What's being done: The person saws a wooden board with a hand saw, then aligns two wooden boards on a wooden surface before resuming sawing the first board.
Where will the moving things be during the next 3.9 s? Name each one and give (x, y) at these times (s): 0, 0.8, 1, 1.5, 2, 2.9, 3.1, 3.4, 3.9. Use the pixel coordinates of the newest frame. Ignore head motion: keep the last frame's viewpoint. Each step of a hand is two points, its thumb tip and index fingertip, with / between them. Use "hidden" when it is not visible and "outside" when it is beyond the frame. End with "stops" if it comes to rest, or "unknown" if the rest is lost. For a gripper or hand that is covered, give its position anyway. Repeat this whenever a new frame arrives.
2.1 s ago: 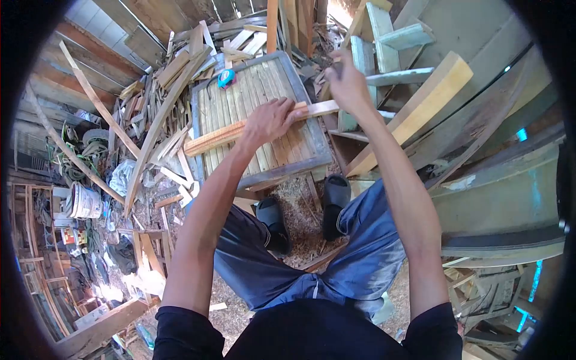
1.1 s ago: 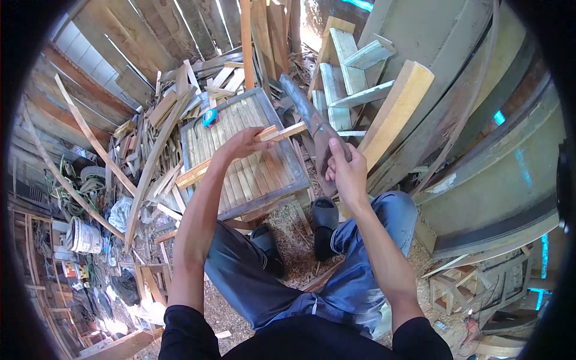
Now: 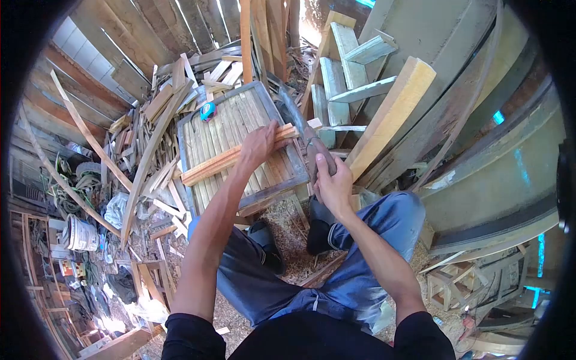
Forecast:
hand saw with brown handle: (306, 137) (307, 156) (311, 168) (313, 170) (310, 161) (312, 164) (300, 144) (311, 162) (310, 163)
right hand: (318, 155)/(319, 166) (320, 184)/(320, 195) (324, 200)/(326, 211) (326, 205)/(326, 216) (322, 187)/(324, 192) (328, 198)/(330, 209) (312, 166)/(317, 180) (327, 197)/(328, 206) (324, 197)/(327, 206)

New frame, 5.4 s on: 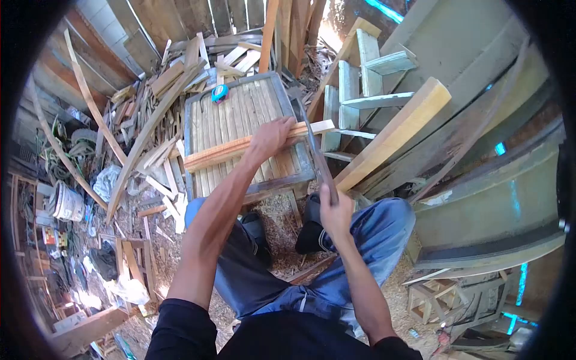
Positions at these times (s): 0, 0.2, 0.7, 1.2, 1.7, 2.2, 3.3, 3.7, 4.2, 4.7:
hand saw with brown handle: (317, 151) (316, 143) (316, 144) (316, 141) (332, 131) (341, 140) (325, 169) (320, 155) (319, 163) (317, 155)
shorter orange wooden board: (244, 144) (245, 145) (222, 149) (223, 117) stops
left hand: (298, 138)/(290, 127) (297, 138)/(291, 125) (270, 138)/(264, 128) (261, 116)/(263, 100) (294, 138)/(296, 125) (303, 140)/(303, 133) (308, 140)/(295, 135) (307, 140)/(295, 136) (306, 135)/(294, 137) (308, 134)/(296, 135)
right hand: (325, 186)/(326, 196) (327, 173)/(327, 185) (329, 172)/(330, 184) (330, 168)/(331, 180) (341, 170)/(335, 181) (353, 173)/(345, 189) (336, 209)/(337, 221) (331, 189)/(333, 198) (327, 196)/(330, 207) (322, 177)/(326, 186)

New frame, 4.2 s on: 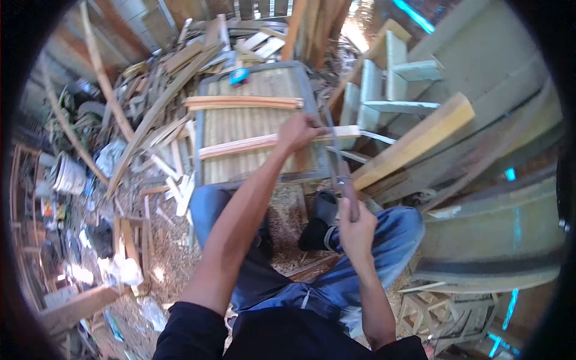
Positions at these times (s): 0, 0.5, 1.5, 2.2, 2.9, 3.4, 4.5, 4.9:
hand saw with brown handle: (340, 164) (338, 154) (338, 149) (339, 151) (343, 182) (341, 173) (344, 188) (339, 161)
left hand: (327, 131)/(314, 131) (329, 131)/(316, 130) (330, 133)/(316, 132) (329, 133)/(314, 132) (325, 141)/(318, 128) (326, 143)/(318, 132) stops
right hand: (346, 199)/(346, 210) (341, 179)/(343, 187) (344, 180)/(344, 188) (344, 185)/(343, 192) (344, 223)/(344, 230) (345, 211)/(343, 214) (347, 228)/(345, 229) (341, 196)/(342, 204)

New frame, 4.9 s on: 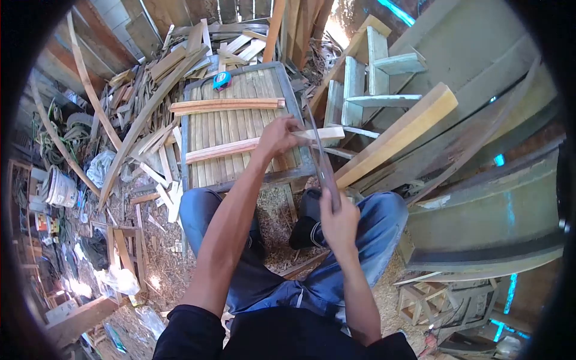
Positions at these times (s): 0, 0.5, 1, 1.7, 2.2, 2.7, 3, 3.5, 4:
hand saw with brown handle: (322, 157) (321, 154) (323, 155) (323, 151) (323, 152) (326, 143) (321, 147) (323, 146) (324, 142)
long pale wooden board: (264, 143) (266, 145) (268, 149) (265, 152) (265, 152) (269, 150) (264, 153) stops
left hand: (307, 144)/(301, 132) (309, 148)/(300, 136) (312, 156)/(305, 140) (313, 158)/(305, 143) (313, 158)/(307, 143) (317, 150)/(310, 135) (312, 151)/(304, 139) stops
right hand: (326, 192)/(327, 199) (323, 180)/(324, 190) (323, 191)/(323, 194) (331, 187)/(328, 202) (328, 189)/(327, 198) (333, 177)/(335, 189) (328, 180)/(330, 190) (331, 182)/(331, 191) (332, 178)/(328, 190)

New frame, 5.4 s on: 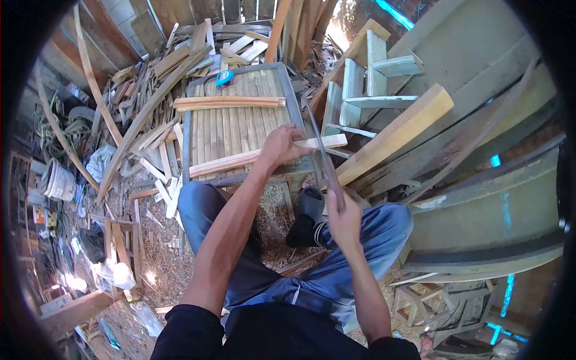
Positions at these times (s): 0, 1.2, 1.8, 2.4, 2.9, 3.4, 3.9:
hand saw with brown handle: (324, 155) (326, 171) (330, 184) (324, 166) (323, 169) (327, 168) (328, 168)
left hand: (311, 152)/(302, 141) (311, 158)/(301, 147) (312, 162)/(302, 150) stops
right hand: (332, 192)/(331, 199) (332, 209)/(332, 216) (335, 220)/(338, 232) (327, 206)/(327, 214) (328, 203)/(326, 213) (332, 201)/(331, 209) (330, 200)/(329, 207)

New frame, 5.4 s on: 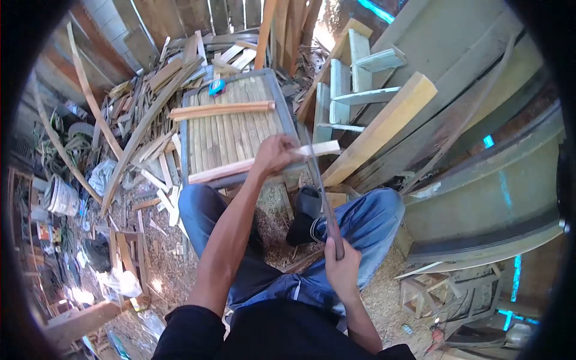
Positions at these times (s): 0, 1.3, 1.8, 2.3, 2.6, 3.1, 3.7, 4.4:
hand saw with brown handle: (323, 193) (313, 165) (328, 166) (313, 171) (311, 170) (313, 175) (333, 180) (327, 179)
left hand: (302, 160)/(294, 150) (301, 155)/(293, 145) (302, 156)/(293, 145) (301, 155)/(300, 128) (298, 153)/(298, 121) (296, 154)/(302, 134) (302, 154)/(293, 145) (303, 157)/(291, 146)
right hand: (329, 229)/(329, 232) (320, 206)/(322, 207) (361, 201)/(344, 213) (313, 215)/(316, 222) (306, 215)/(315, 222) (306, 222)/(319, 227) (344, 220)/(340, 238) (334, 214)/(335, 233)

